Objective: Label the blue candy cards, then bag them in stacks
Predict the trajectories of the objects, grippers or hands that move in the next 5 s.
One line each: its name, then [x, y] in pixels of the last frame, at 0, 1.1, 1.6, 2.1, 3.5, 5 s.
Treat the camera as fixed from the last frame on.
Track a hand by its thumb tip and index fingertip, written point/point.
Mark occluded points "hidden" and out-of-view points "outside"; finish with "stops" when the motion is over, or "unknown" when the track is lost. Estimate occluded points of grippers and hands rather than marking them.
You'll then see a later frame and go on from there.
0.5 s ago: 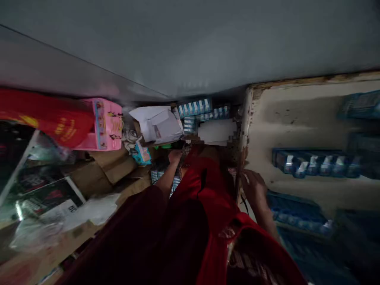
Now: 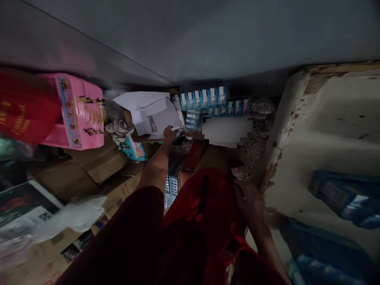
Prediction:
holographic sticker sheet: hidden hidden hidden [243, 155] outside outside
right hand: [237, 188]/[234, 183] [236, 180]/[234, 174] [229, 177]/[227, 170] [245, 175]/[244, 179] outside outside/[353, 272]

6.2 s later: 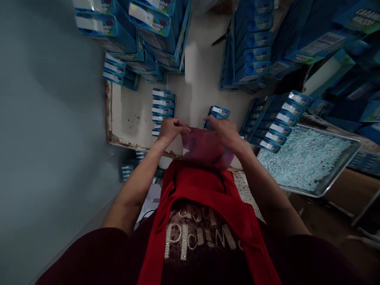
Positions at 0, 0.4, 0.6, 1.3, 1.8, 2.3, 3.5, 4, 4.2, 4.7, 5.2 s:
holographic sticker sheet: [207, 148] [221, 138] [216, 139] [216, 135] [216, 130] [210, 135] [210, 135] [144, 118] [149, 111] stops
holographic label strip: hidden hidden hidden hidden hidden [175, 124] [208, 138] [229, 142] [228, 137] [216, 132] [214, 119]
holographic label strip: hidden hidden hidden hidden hidden hidden [216, 157] [235, 158] [226, 150] hidden hidden
left hand: [190, 126]/[186, 127] [196, 115]/[193, 116] [194, 115]/[191, 116] [193, 114]/[189, 116] [191, 114]/[188, 117] [161, 106]/[177, 115] [175, 125]/[164, 119] [123, 100]/[105, 99] [182, 117]/[168, 107] [215, 123]/[213, 123] [212, 115]/[207, 117]
right hand: [207, 129]/[204, 122] [230, 112]/[229, 113] [213, 109]/[210, 102] [195, 119]/[192, 113] [196, 129]/[192, 125] [174, 118]/[181, 122] [215, 142]/[219, 144] [234, 142]/[235, 146] [227, 134]/[230, 138] [220, 131]/[221, 135] [220, 119]/[220, 122]

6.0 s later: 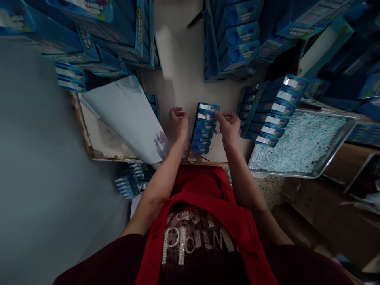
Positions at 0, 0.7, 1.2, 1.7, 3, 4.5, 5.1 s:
holographic sticker sheet: [126, 118] [126, 118] [126, 118] [126, 118] [134, 134] [130, 131] [132, 127]
holographic label strip: hidden hidden hidden hidden hidden [110, 126] [194, 139]
right hand: [213, 110]/[221, 117] [208, 128]/[218, 126] [208, 124]/[214, 122] [208, 123]/[221, 119] [103, 106]/[96, 110] [108, 131]/[127, 132] [196, 139]/[200, 142]

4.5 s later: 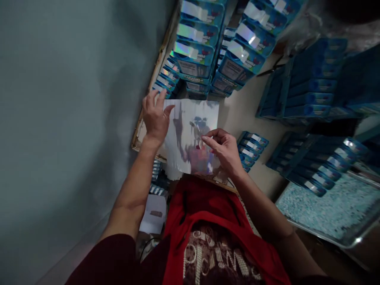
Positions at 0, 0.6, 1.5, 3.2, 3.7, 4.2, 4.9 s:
holographic sticker sheet: [190, 136] [199, 135] [199, 135] [199, 135] [194, 139] [202, 145] [197, 142]
holographic label strip: [197, 131] [241, 162] [240, 157] [243, 159] stops
left hand: [180, 103]/[170, 97] [239, 156]/[233, 156] [236, 153]/[230, 150] [241, 158]/[234, 160] [183, 106]/[185, 98] [183, 120]/[183, 120] [180, 122]/[181, 121]
right hand: [201, 136]/[205, 139] [249, 164]/[246, 167] [248, 157]/[256, 162] [246, 167]/[254, 169] [207, 114]/[214, 109] [221, 117]/[223, 117] [185, 131]/[185, 119]

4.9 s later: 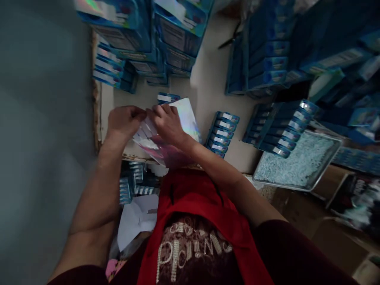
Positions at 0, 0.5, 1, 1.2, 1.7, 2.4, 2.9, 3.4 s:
holographic sticker sheet: [169, 133] [173, 128] [182, 132] stops
holographic label strip: hidden [164, 135] [205, 159] [211, 159] [215, 162] [213, 156] stops
left hand: [144, 115]/[146, 114] [145, 109]/[138, 99] [204, 152]/[198, 155] [204, 156]/[200, 159] [214, 158]/[208, 158] [208, 153]/[206, 154] [210, 150]/[205, 152] [178, 131]/[172, 125]
right hand: [152, 124]/[148, 111] [171, 135]/[170, 136] [209, 162]/[210, 161] [219, 161]/[217, 164] [221, 164]/[221, 166] [219, 155]/[217, 156] [218, 153]/[226, 157] [228, 162]/[231, 159]

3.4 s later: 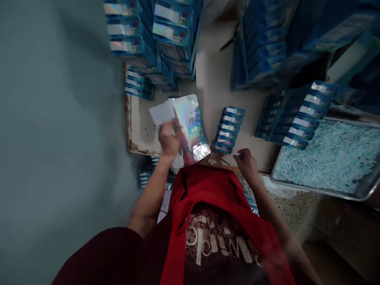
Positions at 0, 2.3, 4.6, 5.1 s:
single tray of blue candy packs: [229, 130] [229, 130] [339, 115] [345, 116]
stacked trays of blue candy packs: [260, 48] [260, 48] [260, 48] [251, 93]
holographic label strip: [229, 120] [229, 120] [315, 99] [327, 100]
holographic label strip: [227, 127] [227, 127] [307, 114] [319, 117]
holographic label strip: [224, 135] hidden [298, 128] [311, 131]
holographic label strip: [223, 141] hidden [291, 141] [302, 144]
holographic label strip: [220, 147] hidden [285, 152] [294, 156]
left hand: [183, 126]/[178, 121] [163, 108]/[162, 100] [267, 96]/[253, 90] unknown
right hand: [233, 155]/[238, 153] [228, 139]/[223, 134] outside unknown

